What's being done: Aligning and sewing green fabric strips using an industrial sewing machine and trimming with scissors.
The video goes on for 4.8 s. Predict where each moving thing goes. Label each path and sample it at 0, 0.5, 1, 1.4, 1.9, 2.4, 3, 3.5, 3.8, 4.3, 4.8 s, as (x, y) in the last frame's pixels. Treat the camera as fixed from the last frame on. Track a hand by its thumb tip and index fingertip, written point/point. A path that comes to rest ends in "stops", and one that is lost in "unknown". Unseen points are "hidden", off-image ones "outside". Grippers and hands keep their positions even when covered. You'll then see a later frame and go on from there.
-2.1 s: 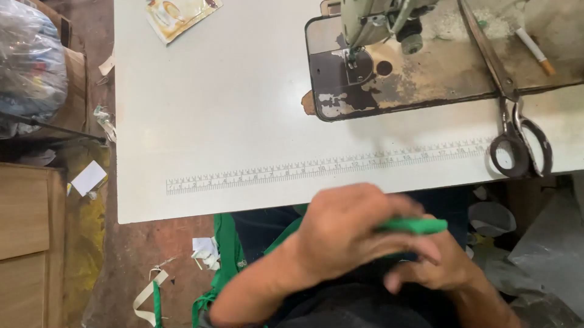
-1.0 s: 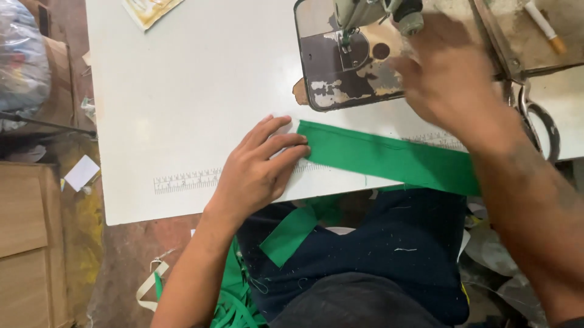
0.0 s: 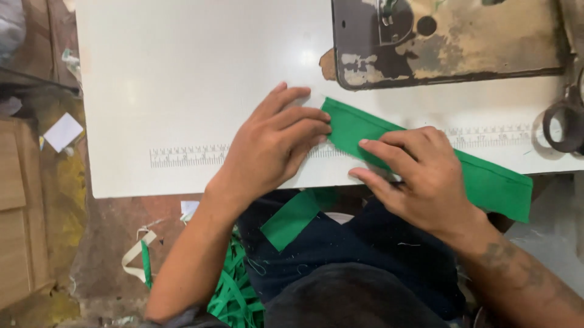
long green fabric strip: (429, 159) (431, 156) (417, 153) (363, 124) (353, 115) (351, 160) (355, 154) (367, 175) (383, 164) (382, 159) (377, 160)
left hand: (327, 137)/(327, 130) (327, 135)/(326, 133) (325, 133)/(320, 134) (322, 123)/(305, 95) (326, 138)/(327, 118) (322, 85)/(303, 73) (344, 144)/(323, 106) (360, 142)/(349, 101) (383, 146)/(371, 101) (382, 140)/(370, 99) (378, 144)/(370, 107)
right hand: (352, 172)/(363, 146) (366, 150)/(373, 146) (385, 141)/(353, 141) (377, 145)/(336, 139) (356, 148)/(334, 134) (320, 113)/(316, 91) (402, 213)/(408, 216) (399, 204)/(383, 173) (382, 152)/(396, 112) (376, 148)/(405, 98) (372, 148)/(390, 98)

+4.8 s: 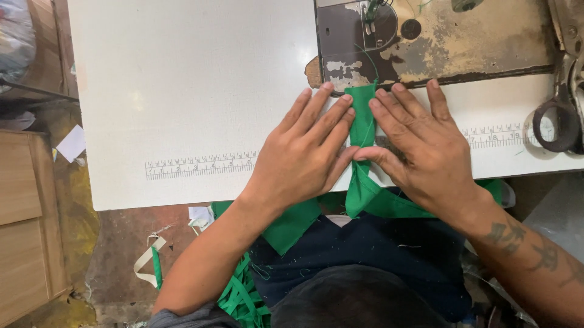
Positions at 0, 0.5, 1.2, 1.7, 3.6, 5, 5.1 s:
long green fabric strip: (362, 166) (362, 166) (363, 160) (365, 159) (385, 130) (388, 141) (390, 143)
left hand: (362, 150)/(353, 114) (360, 150)/(344, 122) (361, 142)/(357, 104) (359, 140)/(352, 126) (380, 75)/(370, 66) (387, 210)/(386, 190) (388, 211)/(386, 191)
right hand: (358, 154)/(372, 104) (356, 160)/(355, 102) (358, 156)/(357, 93) (355, 160)/(356, 90) (399, 33)/(393, 12) (407, 206)/(378, 167) (406, 207)/(377, 166)

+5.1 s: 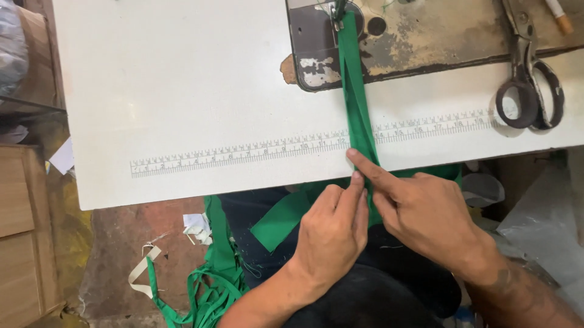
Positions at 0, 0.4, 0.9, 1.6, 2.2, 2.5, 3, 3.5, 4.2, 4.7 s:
long green fabric strip: (360, 129) (361, 135) (360, 134) (361, 139) (362, 140) (360, 138) (358, 121) (354, 106) (364, 140) (359, 138)
left hand: (361, 193)/(359, 174) (341, 142)/(342, 121) (351, 150)/(354, 118) (351, 151)/(353, 126) (351, 160)/(358, 130) (349, 163)/(356, 130) (342, 156)/(353, 126) (337, 107)/(346, 81) (358, 204)/(346, 180) (361, 207)/(359, 190)
right hand: (381, 191)/(351, 153) (376, 195)/(351, 151) (367, 192)/(366, 156) (361, 139)/(352, 88) (363, 138)/(354, 89) (358, 146)/(352, 93) (354, 147)/(347, 86) (352, 101)/(343, 49) (373, 186)/(399, 141) (372, 189)/(350, 155)

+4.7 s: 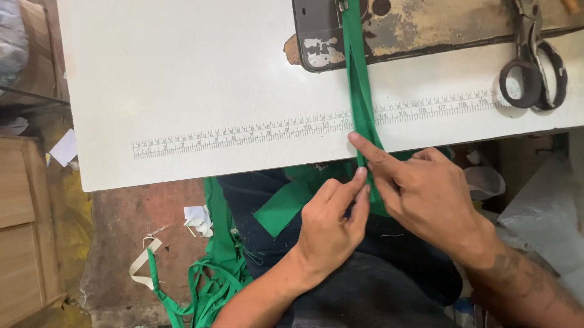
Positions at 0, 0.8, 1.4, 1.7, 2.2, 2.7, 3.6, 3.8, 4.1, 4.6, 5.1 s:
long green fabric strip: (363, 118) (363, 128) (362, 105) (364, 104) (362, 101) (366, 100) (363, 94) (361, 86) (358, 72) (354, 81) (358, 119)
left hand: (364, 188)/(363, 169) (357, 144)/(360, 117) (353, 140)/(359, 103) (359, 148)/(367, 112) (345, 134)/(359, 101) (352, 138)/(366, 111) (350, 145)/(362, 114) (348, 129)/(358, 102) (343, 96)/(352, 70) (339, 103)/(344, 68) (359, 182)/(343, 167)
right hand: (376, 170)/(354, 136) (362, 208)/(358, 169) (373, 114)/(362, 66) (375, 112)/(363, 65) (379, 109)/(363, 67) (370, 108)/(358, 67) (366, 131)/(356, 81) (362, 120)/(353, 68) (361, 89)/(350, 42) (416, 102)/(405, 98) (375, 193)/(387, 191)

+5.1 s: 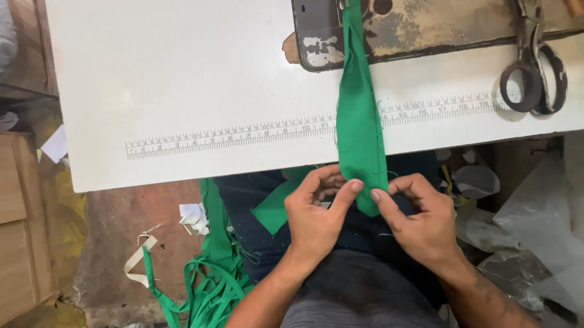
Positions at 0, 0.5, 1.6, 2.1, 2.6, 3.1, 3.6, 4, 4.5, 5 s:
long green fabric strip: (360, 118) (370, 128) (369, 118) (363, 112) (365, 85) (363, 87) (363, 88) (363, 73) (363, 70) (363, 93)
left hand: (360, 183)/(344, 167) (362, 186)/(360, 173) (348, 151)/(361, 121) (348, 155)/(362, 125) (352, 161)/(366, 125) (342, 153)/(363, 128) (341, 160)/(365, 127) (338, 137)/(360, 111) (333, 94)/(354, 69) (348, 127)/(341, 107)
right hand: (376, 194)/(388, 192) (388, 198)/(380, 164) (387, 217)/(389, 183) (388, 203)/(401, 199) (359, 108)/(356, 43) (358, 106)/(353, 46) (359, 114)/(351, 56) (362, 104)/(351, 47) (363, 65)/(349, 12) (385, 158)/(391, 161)

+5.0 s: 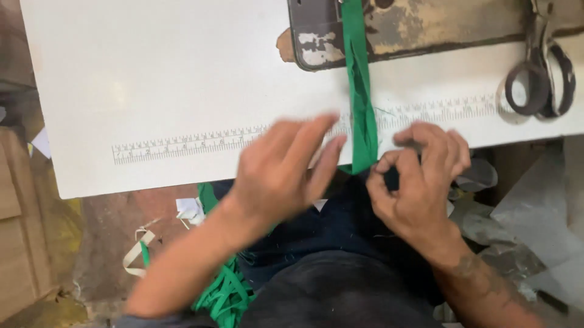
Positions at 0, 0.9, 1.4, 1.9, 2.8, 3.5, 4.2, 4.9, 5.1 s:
long green fabric strip: (360, 96) (350, 139) (358, 133) (362, 122) (362, 132) (361, 87) (358, 95) (359, 84) (359, 78)
left hand: (344, 137)/(336, 116) (332, 183)/(336, 195) (346, 193)/(336, 174) (363, 202)/(364, 183) (352, 153)/(359, 120) (351, 161)/(364, 121) (351, 168)/(357, 123) (347, 161)/(361, 123) (345, 164)/(360, 125)
right hand: (382, 165)/(389, 169) (361, 202)/(368, 182) (370, 195)/(385, 188) (387, 198)/(360, 162) (367, 240)/(371, 197) (378, 130)/(385, 84) (355, 171)/(363, 166) (365, 131)/(353, 71) (363, 141)/(355, 82)

